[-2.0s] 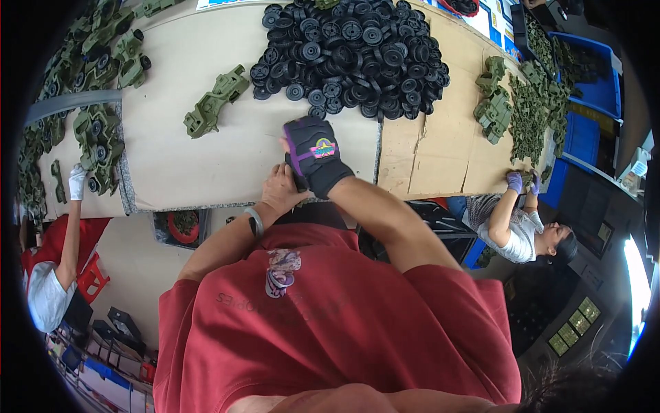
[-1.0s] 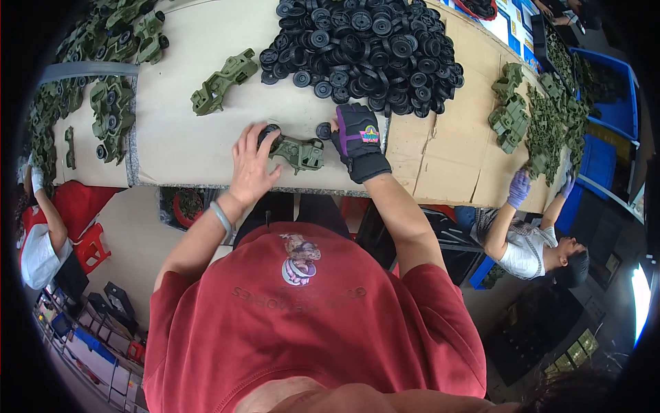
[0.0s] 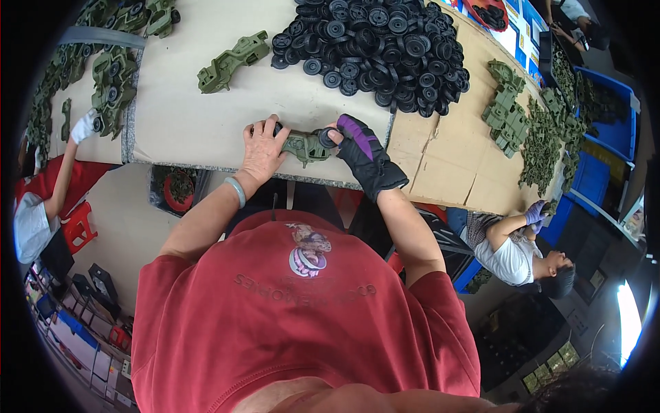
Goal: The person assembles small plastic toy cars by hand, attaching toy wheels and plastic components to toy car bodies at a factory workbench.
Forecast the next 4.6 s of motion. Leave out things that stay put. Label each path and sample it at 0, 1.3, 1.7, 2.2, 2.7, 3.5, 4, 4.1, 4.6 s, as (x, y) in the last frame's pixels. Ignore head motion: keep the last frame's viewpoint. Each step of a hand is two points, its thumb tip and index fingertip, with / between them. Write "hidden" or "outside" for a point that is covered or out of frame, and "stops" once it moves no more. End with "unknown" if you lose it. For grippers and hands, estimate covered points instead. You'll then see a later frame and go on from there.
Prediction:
olive green toy car body: hidden hidden hidden hidden hidden (507, 111) (509, 100) (505, 109) (456, 161)
left hand: (283, 154)/(288, 128) (288, 149)/(293, 138) (291, 151)/(295, 135) (293, 147)/(296, 133) (293, 147)/(297, 130) (191, 27)/(185, 7) (261, 158)/(271, 136) (275, 159)/(286, 138) (359, 169)/(362, 147)
right hand: (330, 135)/(331, 130) (311, 132)/(310, 121) (317, 124)/(319, 115) (314, 128)/(315, 115) (309, 126)/(307, 113) (440, 161)/(459, 152) (485, 107)/(501, 103) (484, 116)/(502, 113) (424, 171)/(457, 155)

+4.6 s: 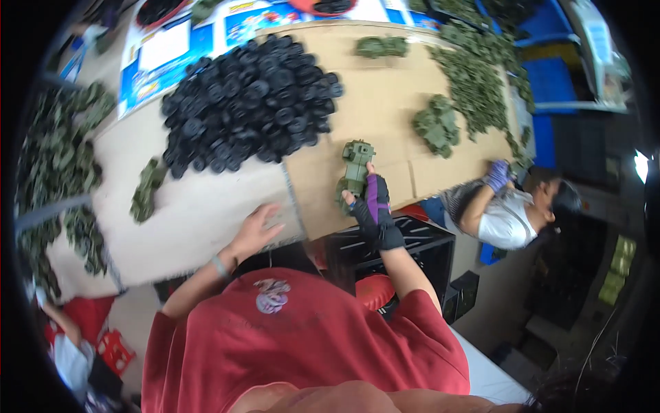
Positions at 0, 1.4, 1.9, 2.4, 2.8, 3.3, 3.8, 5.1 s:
olive green toy car body: (354, 173) (223, 208) (226, 216) (226, 215) (219, 212) (220, 214) (213, 227) (217, 214)
black toy wheel: hidden (277, 169) (272, 189) (259, 201) (254, 204) (236, 198) hidden (210, 191)
left hand: (280, 227)/(276, 205) (229, 229)/(217, 205) (234, 235)/(222, 211) (234, 234)/(222, 210) (233, 230)/(214, 202) (238, 231)/(214, 199) (241, 235)/(219, 209) (226, 228)/(193, 208)
right hand: (342, 195)/(369, 161) (278, 179)/(281, 164) (273, 198)/(273, 186) (258, 200)/(257, 194) (252, 202)/(254, 197) (234, 197)/(233, 192) (207, 200)/(200, 191) (256, 157)/(252, 146)

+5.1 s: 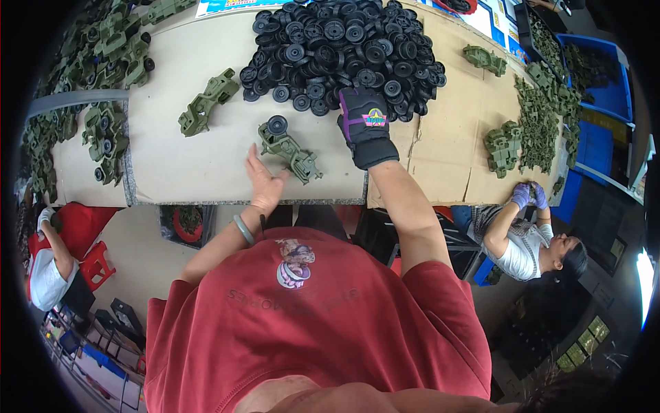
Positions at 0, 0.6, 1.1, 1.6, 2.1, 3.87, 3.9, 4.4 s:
olive green toy car body: (289, 152) (296, 162) (300, 165) (301, 165) (303, 166) (302, 162) (302, 164) (293, 152)
black toy wheel: hidden (319, 158) (314, 159) (315, 158) (315, 157) (310, 146) (307, 145) hidden
left hand: (281, 169)/(253, 138) (279, 174)/(286, 144) (281, 173)/(286, 148) (282, 174)/(288, 149) (283, 174)/(288, 149) (288, 175)/(287, 151) (288, 176)/(285, 153) (288, 177)/(280, 148)
right hand: (345, 109)/(344, 96) (327, 170)/(324, 155) (323, 171)/(318, 159) (322, 171)/(319, 156) (322, 172)/(320, 160) (315, 125)/(323, 109) (320, 118)/(331, 100) (321, 133)/(328, 111)

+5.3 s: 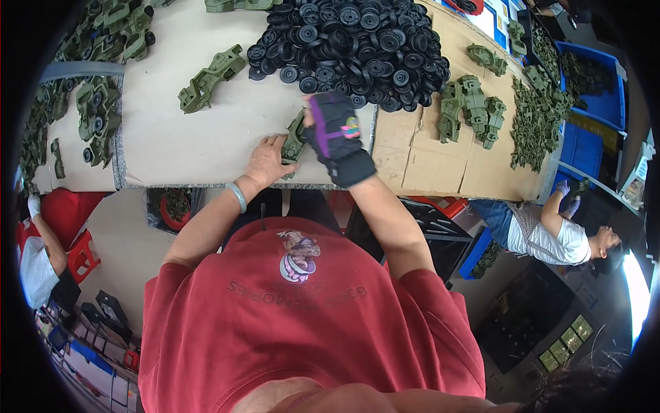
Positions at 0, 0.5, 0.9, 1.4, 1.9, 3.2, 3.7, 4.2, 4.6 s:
olive green toy car body: (294, 139) (288, 157) (290, 151) (297, 148) (301, 150) (309, 163) (305, 158) hidden hidden
olive green toy car body: (450, 110) (450, 110) (450, 110) (450, 110) (450, 110) (450, 110) (450, 110) (450, 110) (464, 110)
black toy wheel: hidden hidden hidden (284, 131) (285, 128) (293, 147) hidden hidden hidden
left hand: (295, 166)/(283, 136) (295, 172)/(283, 143) (295, 170)/(283, 143) (290, 174)/(269, 157) (285, 158)/(301, 129) (293, 170)/(299, 150) (289, 159)/(294, 141) unknown
right hand: (305, 120)/(303, 102) (282, 126)/(285, 118) (289, 104)/(298, 97) (339, 97)/(341, 83) (340, 155)/(336, 150) (315, 151)/(313, 143) (315, 133)/(314, 123) (365, 153)/(365, 143) (442, 133)/(456, 127)

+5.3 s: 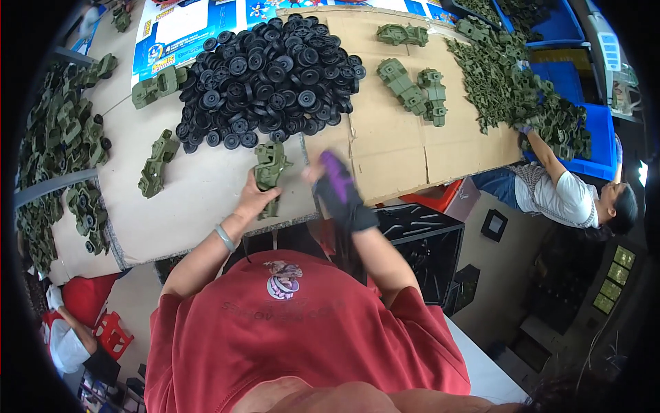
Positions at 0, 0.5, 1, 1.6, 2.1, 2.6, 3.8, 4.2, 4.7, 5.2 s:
olive green toy car body: (269, 176) (249, 179) (253, 199) (248, 202) (244, 205) (243, 200) (241, 188) (238, 190) (235, 198) (235, 197)
black toy wheel: hidden (334, 120) (281, 185) (271, 192) hidden hidden (263, 225) stops
left hand: (281, 189)/(266, 164) (251, 204)/(240, 171) (245, 209)/(248, 176) (247, 207)/(246, 186) (248, 206)/(249, 189) (248, 204)/(249, 192) (263, 208)/(234, 173) (264, 208)/(236, 173) (266, 210)/(243, 177) (271, 214)/(245, 179)
right hand: (312, 172)/(327, 150) (330, 127)/(338, 123) (284, 196)/(282, 176) (277, 203)/(268, 184) (268, 181)/(268, 175) (269, 187)/(270, 182) (263, 188)/(257, 167) (259, 193)/(249, 174) (238, 169)/(233, 157) (231, 167)/(235, 160)

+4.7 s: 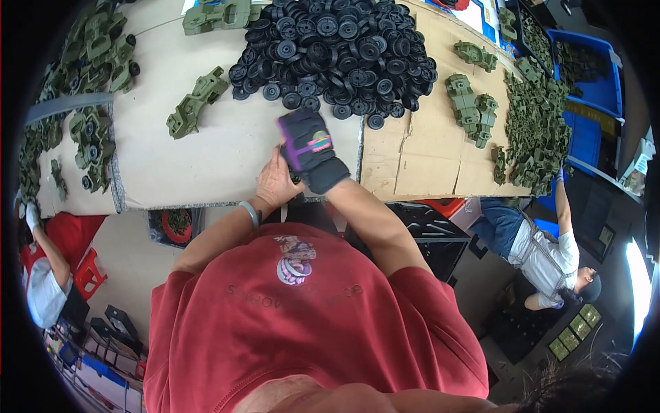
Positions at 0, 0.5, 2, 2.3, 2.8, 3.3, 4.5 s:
olive green toy car body: (291, 168) (291, 174) (285, 167) (287, 164) (282, 166) (284, 167) (278, 174)
black toy wheel: (341, 110) (341, 110) (332, 128) (311, 149) (290, 161) (291, 161) hidden
left hand: (299, 181)/(283, 142) (302, 186)/(283, 145) (275, 189)/(277, 153) (266, 186)/(277, 154) (266, 183)/(280, 153) (264, 183)/(280, 153) (269, 183)/(271, 161)
right hand: (288, 135)/(284, 121) (278, 130)/(283, 124) (336, 136)/(337, 129) (314, 160)/(318, 146) (301, 168)/(287, 149) (300, 171)/(291, 149) (275, 159)/(276, 150)

